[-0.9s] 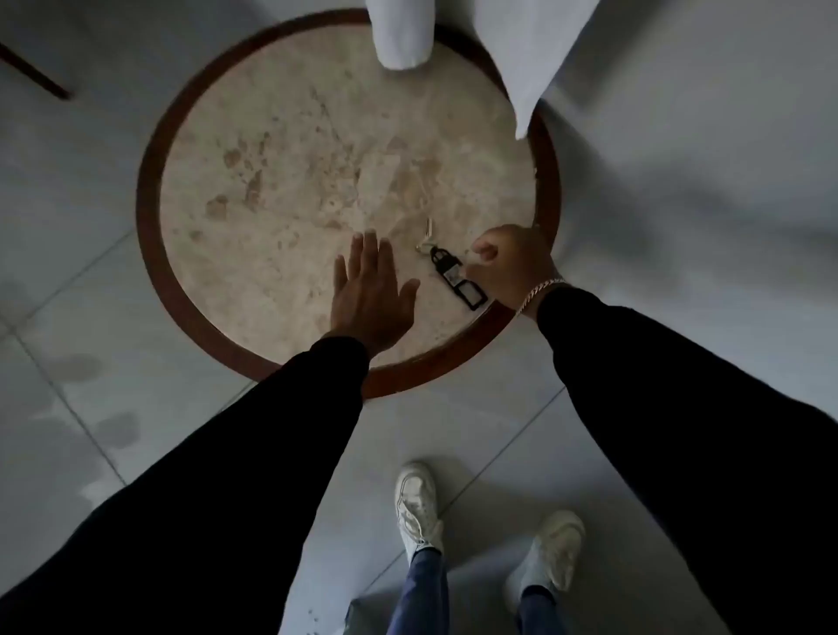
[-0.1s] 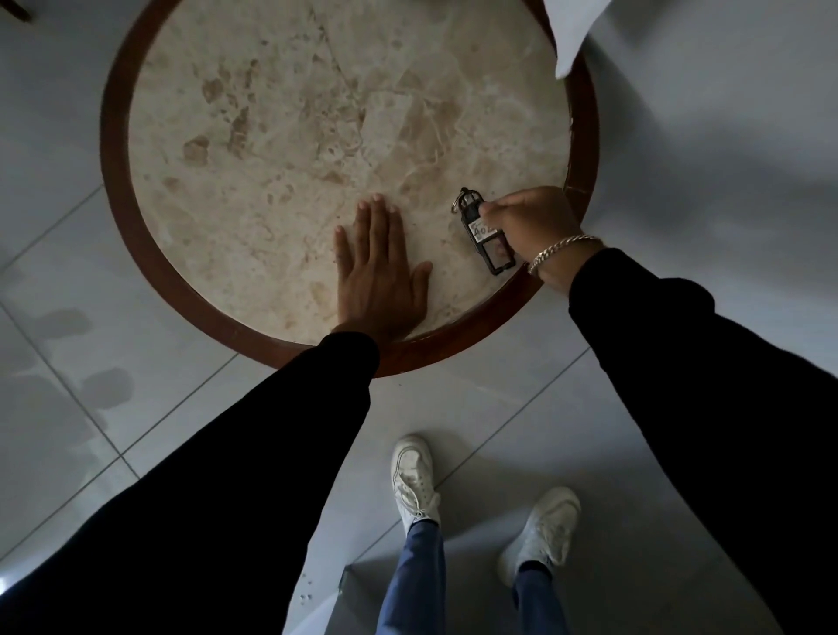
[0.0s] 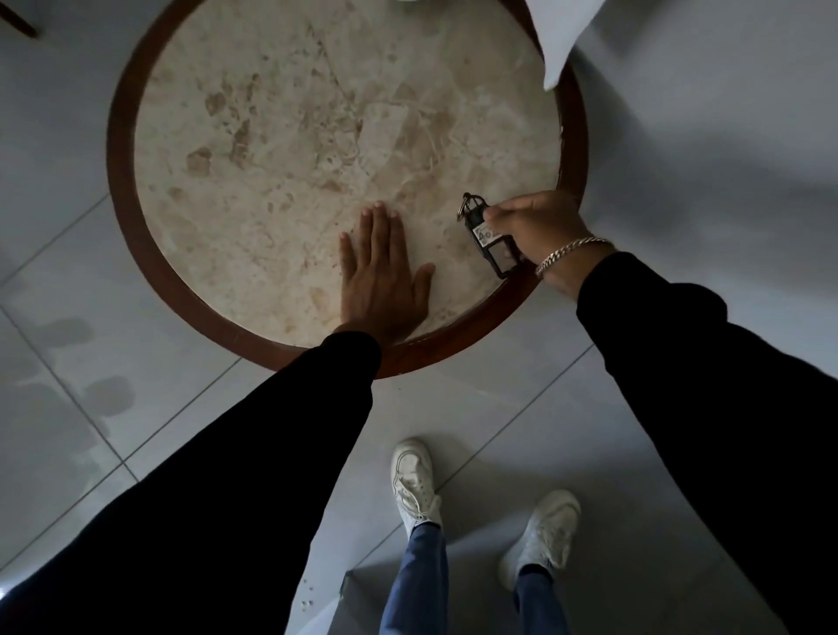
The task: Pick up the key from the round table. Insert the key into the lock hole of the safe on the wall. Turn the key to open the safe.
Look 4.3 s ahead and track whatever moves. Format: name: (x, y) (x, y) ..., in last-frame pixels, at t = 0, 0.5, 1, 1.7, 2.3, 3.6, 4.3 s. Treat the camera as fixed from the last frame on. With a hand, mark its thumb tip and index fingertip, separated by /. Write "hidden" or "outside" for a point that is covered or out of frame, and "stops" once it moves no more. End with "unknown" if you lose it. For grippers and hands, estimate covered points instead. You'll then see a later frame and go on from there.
key with black tag fob: (486, 234) (666, 182) hidden hidden hidden hidden hidden
left hand: (427, 261)/(387, 215) (570, 161)/(527, 65) unknown
right hand: (485, 214)/(484, 214) (672, 152)/(673, 141) unknown

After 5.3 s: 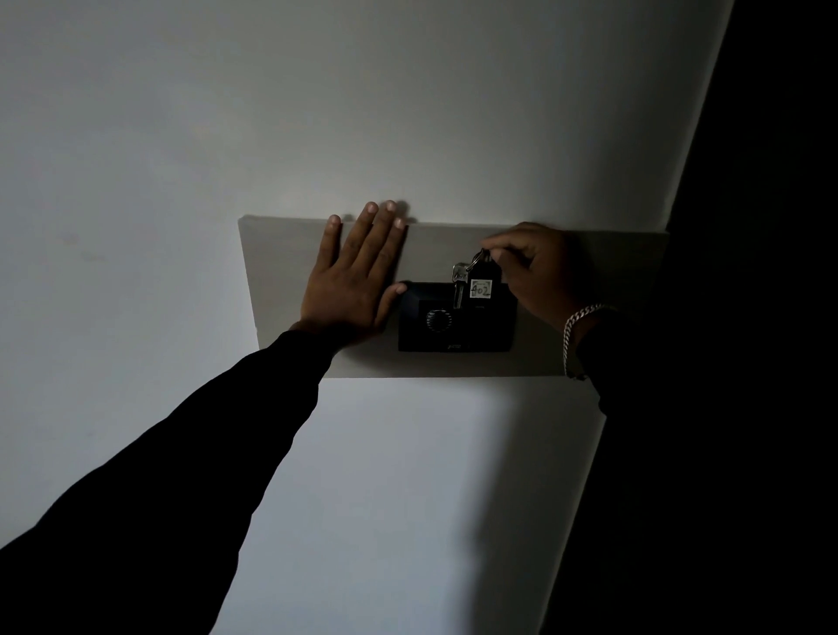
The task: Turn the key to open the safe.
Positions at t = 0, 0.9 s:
left hand: (403, 276)/(393, 217) (378, 275)/(367, 213)
right hand: (502, 249)/(487, 247) (494, 246)/(471, 231)

